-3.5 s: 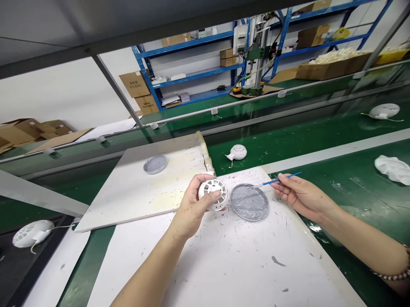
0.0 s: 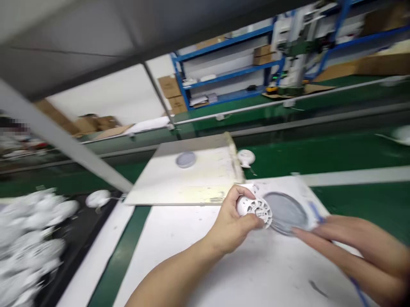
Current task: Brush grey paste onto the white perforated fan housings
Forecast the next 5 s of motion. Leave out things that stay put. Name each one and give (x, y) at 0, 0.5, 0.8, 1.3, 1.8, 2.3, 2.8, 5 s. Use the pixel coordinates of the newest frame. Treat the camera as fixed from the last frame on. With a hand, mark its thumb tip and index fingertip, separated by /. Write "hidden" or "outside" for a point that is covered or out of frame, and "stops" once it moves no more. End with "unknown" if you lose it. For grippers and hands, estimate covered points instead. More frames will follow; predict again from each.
thin blue paintbrush: hidden hidden hidden (351, 203) (317, 201) (321, 194) (328, 194) outside
white perforated fan housing: (256, 212) (125, 163) (139, 169) stops
white perforated fan housing: (246, 158) (246, 158) (246, 158) (254, 157) (233, 163) (244, 173) (257, 186) (275, 223)
left hand: (265, 221)/(253, 198) (143, 160)/(138, 158) (204, 150)/(201, 144) (261, 152)/(259, 149) (224, 155)/(231, 152) (252, 175)/(229, 149) (264, 180)/(253, 175) (268, 182)/(283, 207)

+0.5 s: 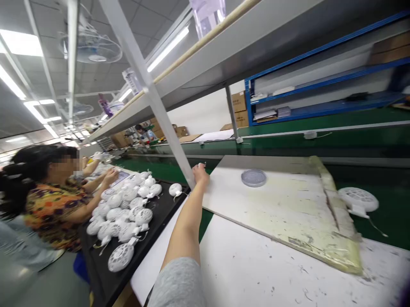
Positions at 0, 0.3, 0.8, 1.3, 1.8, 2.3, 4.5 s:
white perforated fan housing: (201, 166) (210, 174) stops
white perforated fan housing: (359, 200) (359, 200) (369, 199) (331, 199) (365, 222) (407, 257) outside
left hand: (209, 166)/(205, 163) (276, 170)/(272, 162) (390, 196)/(381, 190) (315, 184)/(329, 183) (391, 233)/(328, 178) outside/(391, 232) outside

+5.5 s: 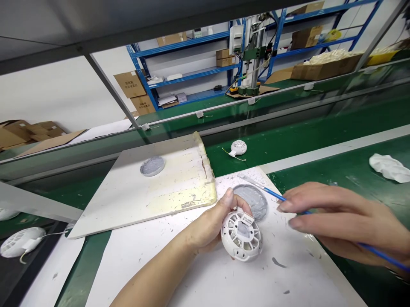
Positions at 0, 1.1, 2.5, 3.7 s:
thin blue paintbrush: (327, 224) (305, 236) (297, 238) (320, 182)
white perforated fan housing: (242, 235) (244, 218) (245, 221) (9, 223)
left hand: (233, 186)/(251, 216) (251, 225)/(242, 197) (263, 243)/(245, 209) (228, 156)/(223, 147)
right hand: (304, 227)/(292, 230) (293, 226)/(260, 219) (297, 245)/(257, 234) (296, 186)/(289, 186)

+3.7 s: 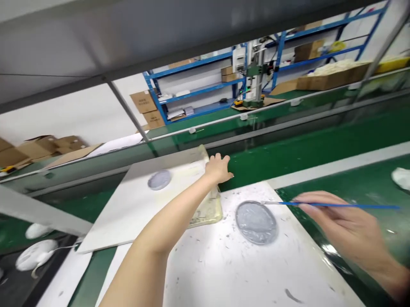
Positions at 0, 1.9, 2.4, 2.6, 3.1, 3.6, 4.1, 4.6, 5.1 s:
thin blue paintbrush: (330, 205) hidden hidden hidden (284, 205) (272, 209) (270, 201) (273, 199) (278, 201)
white perforated fan housing: hidden hidden outside (158, 259) (202, 197) (203, 199) (208, 204) (216, 210) (231, 238)

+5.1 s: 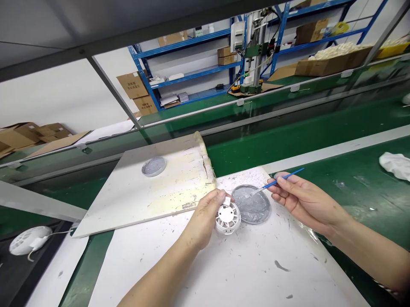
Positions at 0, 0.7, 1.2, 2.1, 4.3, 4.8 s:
thin blue paintbrush: (274, 182) (298, 261) (303, 261) (313, 260) (291, 168) (293, 172)
white perforated fan housing: (227, 217) (232, 221) (235, 228) (256, 249) hidden hidden
left hand: (226, 189)/(232, 202) (229, 192)/(237, 203) (234, 197)/(243, 210) (259, 228)/(266, 217) unknown
right hand: (275, 176)/(275, 181) (294, 256)/(270, 256) unknown

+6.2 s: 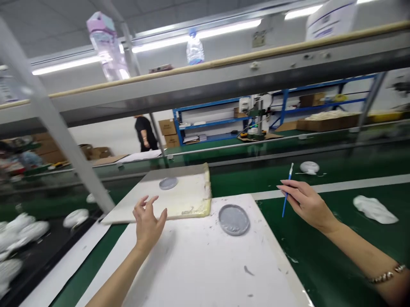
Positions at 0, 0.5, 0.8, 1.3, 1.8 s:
thin blue paintbrush: (287, 190) (342, 185) (353, 186) (346, 188) (264, 187)
white perforated fan housing: (309, 168) (309, 168) (310, 167) (275, 157) (186, 189)
left hand: (165, 207)/(159, 198) (274, 167)/(289, 170) (310, 171)/(313, 167) (264, 155)/(269, 157) (179, 186)/(187, 184)
right hand: (284, 193)/(276, 188) (344, 185)/(331, 176) (355, 185)/(344, 174) (348, 186)/(334, 177) (260, 187)/(257, 188)

